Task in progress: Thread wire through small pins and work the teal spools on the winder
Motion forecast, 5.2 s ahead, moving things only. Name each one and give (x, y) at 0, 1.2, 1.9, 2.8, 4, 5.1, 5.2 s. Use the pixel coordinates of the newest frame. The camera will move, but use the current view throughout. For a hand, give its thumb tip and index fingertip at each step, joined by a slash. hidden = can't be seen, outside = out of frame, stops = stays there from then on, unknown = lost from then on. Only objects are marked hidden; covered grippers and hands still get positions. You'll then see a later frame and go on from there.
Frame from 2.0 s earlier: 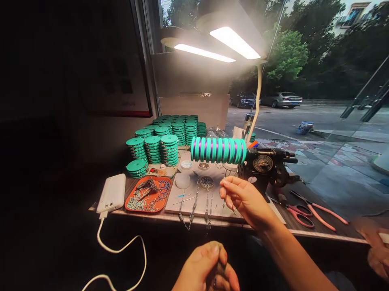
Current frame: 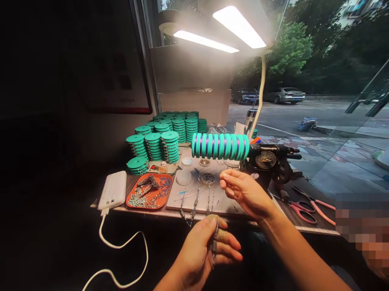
thin wire strand with metal pins and beads: (215, 241) (217, 241) (216, 243) (215, 219) (220, 220) (218, 231) (218, 229)
left hand: (216, 218)/(225, 228) (221, 256)/(230, 251) (219, 257)/(226, 254) (225, 178)/(224, 177) (225, 200)/(224, 205) (222, 207)/(223, 214) (220, 208)/(223, 212)
right hand: (222, 175)/(222, 181) (218, 235)/(220, 241) (216, 237)/(217, 240) (221, 174)/(222, 180) (220, 166)/(222, 171) stops

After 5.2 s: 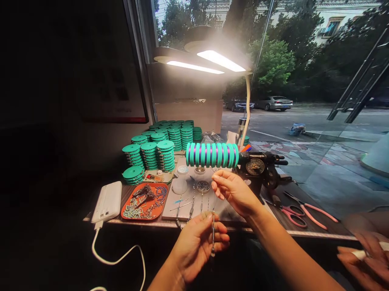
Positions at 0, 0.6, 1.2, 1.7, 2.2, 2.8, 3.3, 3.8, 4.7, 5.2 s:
thin wire strand with metal pins and beads: (213, 236) (212, 239) (211, 240) (211, 227) (217, 204) (216, 232) (213, 230) (212, 223) hidden hidden
thin wire strand with metal pins and beads: hidden hidden hidden hidden hidden hidden hidden hidden (224, 202) (218, 244)
left hand: (215, 215)/(217, 220) (214, 218)/(214, 225) (214, 221)/(214, 226) (215, 204)/(216, 200) (220, 179)/(221, 183) (217, 207)/(218, 212) (215, 212)/(218, 214) (215, 209)/(216, 212) (226, 203)/(231, 214) (221, 226)/(226, 244)
right hand: (213, 176)/(215, 180) (213, 176)/(216, 181) (213, 175)/(216, 180) (214, 178)/(216, 182) (216, 175)/(217, 182) (213, 190)/(216, 196) (212, 205)/(214, 210) (215, 196)/(214, 201) (223, 180)/(224, 186) (221, 183)/(224, 189)

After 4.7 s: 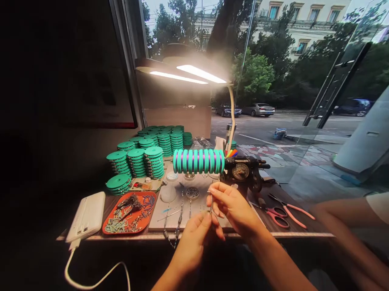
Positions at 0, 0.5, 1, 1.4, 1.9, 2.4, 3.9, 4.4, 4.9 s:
thin wire strand with metal pins and beads: (211, 212) (206, 258) (205, 270) (213, 220) (209, 220) (206, 233) (205, 220) (206, 227) (206, 239)
left hand: (214, 212)/(218, 224) (209, 238)/(214, 257) (207, 243)/(215, 263) (211, 209)/(220, 210) (212, 203)/(215, 216) (209, 224)/(212, 240) (211, 188)/(215, 196) (210, 200)/(214, 205) (209, 209)/(211, 214)
right hand: (210, 189)/(212, 195) (208, 193)/(211, 198) (209, 191)/(211, 196) (209, 189)/(211, 193) (209, 190)/(211, 196) (208, 190)/(211, 196) (207, 186)/(209, 192) (206, 184)/(207, 190) (206, 184)/(206, 188)

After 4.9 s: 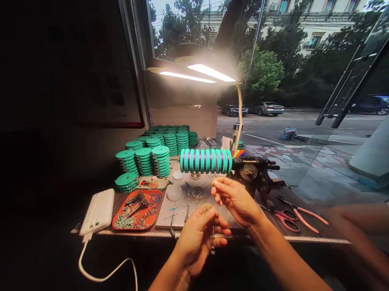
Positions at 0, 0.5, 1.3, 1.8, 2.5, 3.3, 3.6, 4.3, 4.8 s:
thin wire strand with metal pins and beads: (213, 236) (213, 243) (210, 242) (212, 228) (217, 200) (216, 205) (214, 224) (213, 224) (211, 218)
left hand: (217, 207)/(218, 212) (214, 210)/(216, 216) (213, 215)/(215, 220) (212, 209)/(216, 214) (220, 189)/(217, 187) (220, 191)/(219, 190) (217, 203)/(217, 206) (215, 204)/(219, 208) (213, 203)/(209, 196)
right hand: (213, 182)/(213, 186) (214, 182)/(214, 186) (214, 182)/(214, 186) (214, 184)/(214, 187) (214, 179)/(215, 183) (213, 183)/(216, 188) (214, 188)/(216, 193) (212, 199)/(213, 205) (219, 184)/(217, 183)

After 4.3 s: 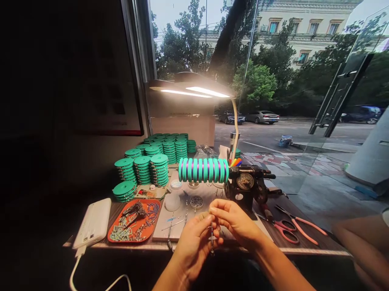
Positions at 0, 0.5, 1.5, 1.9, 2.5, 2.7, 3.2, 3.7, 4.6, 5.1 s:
thin wire strand with metal pins and beads: hidden hidden (234, 253) (231, 252) (227, 250) (226, 243) (226, 226) (223, 232) (218, 274) (218, 279)
left hand: (214, 215)/(218, 219) (212, 213)/(208, 207) (246, 268)/(250, 258) (240, 269)/(244, 254) (232, 268)/(238, 251) (234, 267)/(237, 248) (230, 216)/(231, 217) (221, 227)/(227, 241) (223, 261)/(225, 280) (223, 264)/(227, 285)
right hand: (211, 210)/(212, 216) (217, 194)/(216, 192) (231, 203)/(227, 206) (229, 203)/(225, 206) (225, 203)/(222, 206) (225, 203)/(222, 206) (223, 205)/(222, 210) (219, 206)/(219, 214) (217, 209)/(219, 215) (220, 205)/(217, 205)

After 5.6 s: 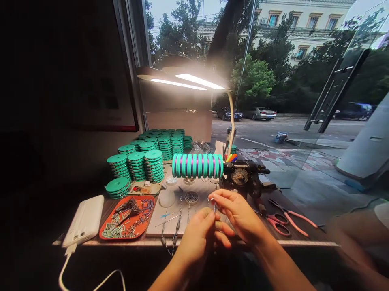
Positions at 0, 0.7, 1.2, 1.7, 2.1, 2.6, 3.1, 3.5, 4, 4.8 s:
thin wire strand with metal pins and beads: (215, 218) (213, 255) (209, 264) (209, 265) (210, 263) (211, 252) (210, 226) (210, 235) (210, 251) (207, 260)
left hand: (217, 208)/(220, 217) (215, 213)/(217, 225) (211, 229)/(218, 248) (209, 235)/(218, 252) (211, 245)/(215, 256) (215, 236)/(214, 229) (215, 193)/(219, 200) (214, 204)/(216, 209) (213, 219)/(215, 227) (213, 228)/(217, 236)
right hand: (212, 196)/(209, 200) (211, 195)/(209, 198) (211, 195)/(208, 199) (211, 195)/(209, 199) (213, 194)/(211, 197) (213, 190)/(212, 194) (213, 191)/(214, 196) (210, 187)/(210, 192) (211, 188)/(211, 192) (208, 209)/(208, 213)

